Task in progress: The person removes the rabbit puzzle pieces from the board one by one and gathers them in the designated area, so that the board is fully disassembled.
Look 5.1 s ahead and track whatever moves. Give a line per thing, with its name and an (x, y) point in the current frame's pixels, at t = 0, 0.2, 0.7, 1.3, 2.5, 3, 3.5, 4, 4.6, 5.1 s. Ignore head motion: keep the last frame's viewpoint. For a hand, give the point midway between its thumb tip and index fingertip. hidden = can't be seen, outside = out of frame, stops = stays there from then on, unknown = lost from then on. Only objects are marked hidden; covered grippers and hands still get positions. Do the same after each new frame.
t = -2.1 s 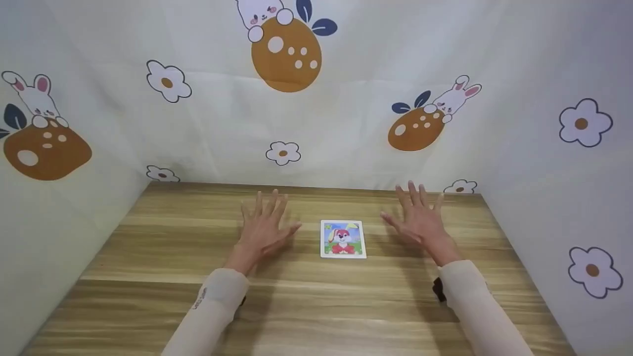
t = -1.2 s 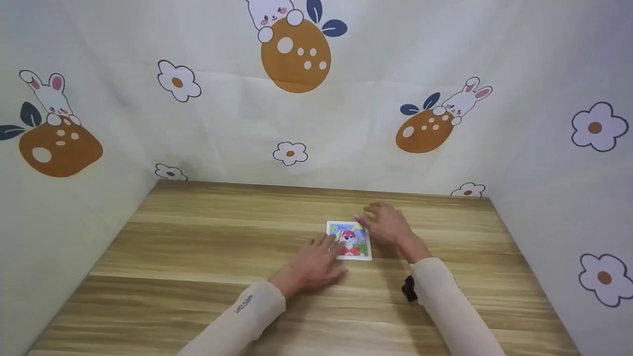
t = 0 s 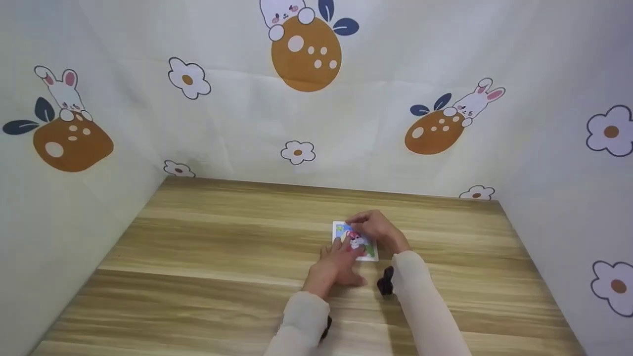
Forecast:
green and blue corner puzzle piece: (340, 229) (340, 229) (340, 229) (340, 229) (340, 227) (348, 223) (379, 219) (388, 233) stops
right hand: (346, 228) (346, 227) (345, 227) (342, 229) (341, 225) (349, 221) (380, 217) (388, 229) stops

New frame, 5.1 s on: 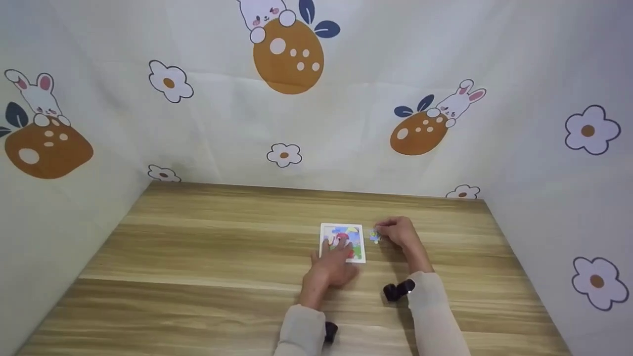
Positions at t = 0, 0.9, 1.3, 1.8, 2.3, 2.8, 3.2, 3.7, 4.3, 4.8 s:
blue and red puzzle piece: (342, 232) (342, 232) (342, 232) (342, 232) (342, 232) (339, 231) (338, 232) (338, 231) (349, 222) (381, 226)
right hand: (373, 230) (357, 223) (354, 223) (348, 224) (336, 228) (332, 233) (333, 233) (336, 233) (346, 221) (378, 226)

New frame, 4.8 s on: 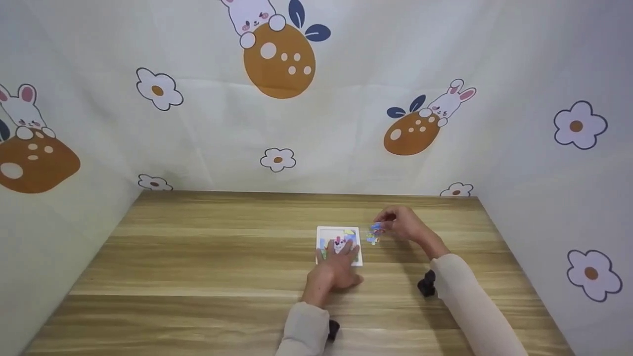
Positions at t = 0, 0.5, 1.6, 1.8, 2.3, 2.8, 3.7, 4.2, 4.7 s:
blue and red puzzle piece: (378, 227) (390, 238) stops
yellow and blue corner puzzle piece: (350, 235) (350, 235) (350, 235) (350, 235) (350, 235) (352, 237) (351, 236) (356, 232) (384, 224)
right hand: (375, 227) (385, 236) (378, 235) (367, 233) (352, 237) (346, 241) (348, 239) (353, 231) (381, 224)

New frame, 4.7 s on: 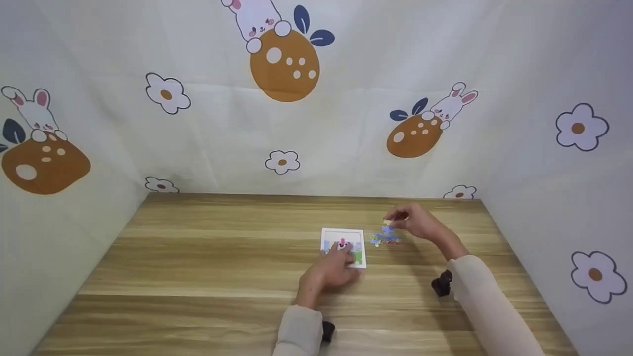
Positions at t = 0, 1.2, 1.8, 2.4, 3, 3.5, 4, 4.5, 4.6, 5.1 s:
yellow and blue corner puzzle piece: (388, 225) (407, 240) hidden hidden (407, 240) stops
blue and cream edge puzzle piece: (327, 245) (327, 245) (327, 245) (327, 245) (327, 245) (330, 245) (329, 245) (330, 244) (331, 241) (360, 235)
right hand: (384, 226) (403, 240) (383, 222) (353, 226) (333, 237) (331, 246) (331, 246) (331, 244) (333, 242) (361, 236)

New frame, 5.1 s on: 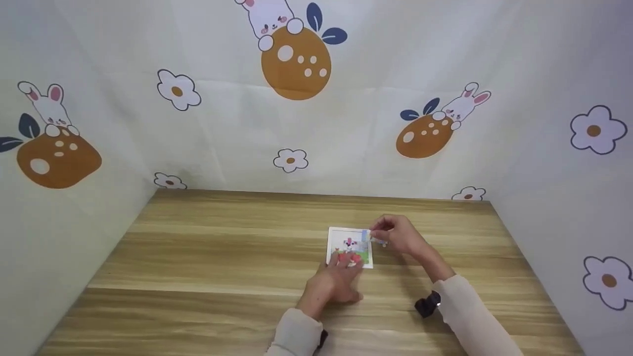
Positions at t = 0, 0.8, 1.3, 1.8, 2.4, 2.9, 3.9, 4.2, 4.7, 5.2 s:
blue and cream edge puzzle piece: (368, 235) (386, 250) (383, 253) stops
right hand: (368, 236) (385, 249) (383, 257) (384, 258) (380, 248) (361, 234) (347, 236) stops

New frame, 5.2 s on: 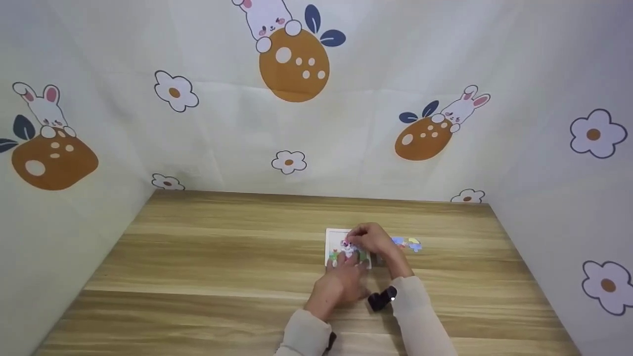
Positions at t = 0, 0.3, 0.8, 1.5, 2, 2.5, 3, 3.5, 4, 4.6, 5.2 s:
rabbit face puzzle piece: (348, 247) (347, 247) (363, 235) (394, 241) (398, 256) (400, 257) (400, 259) (400, 259) hidden hidden hidden
right hand: (345, 241) (345, 241) (361, 227) (391, 234) (396, 250) (397, 252) (392, 246) (368, 238) (361, 245) stops

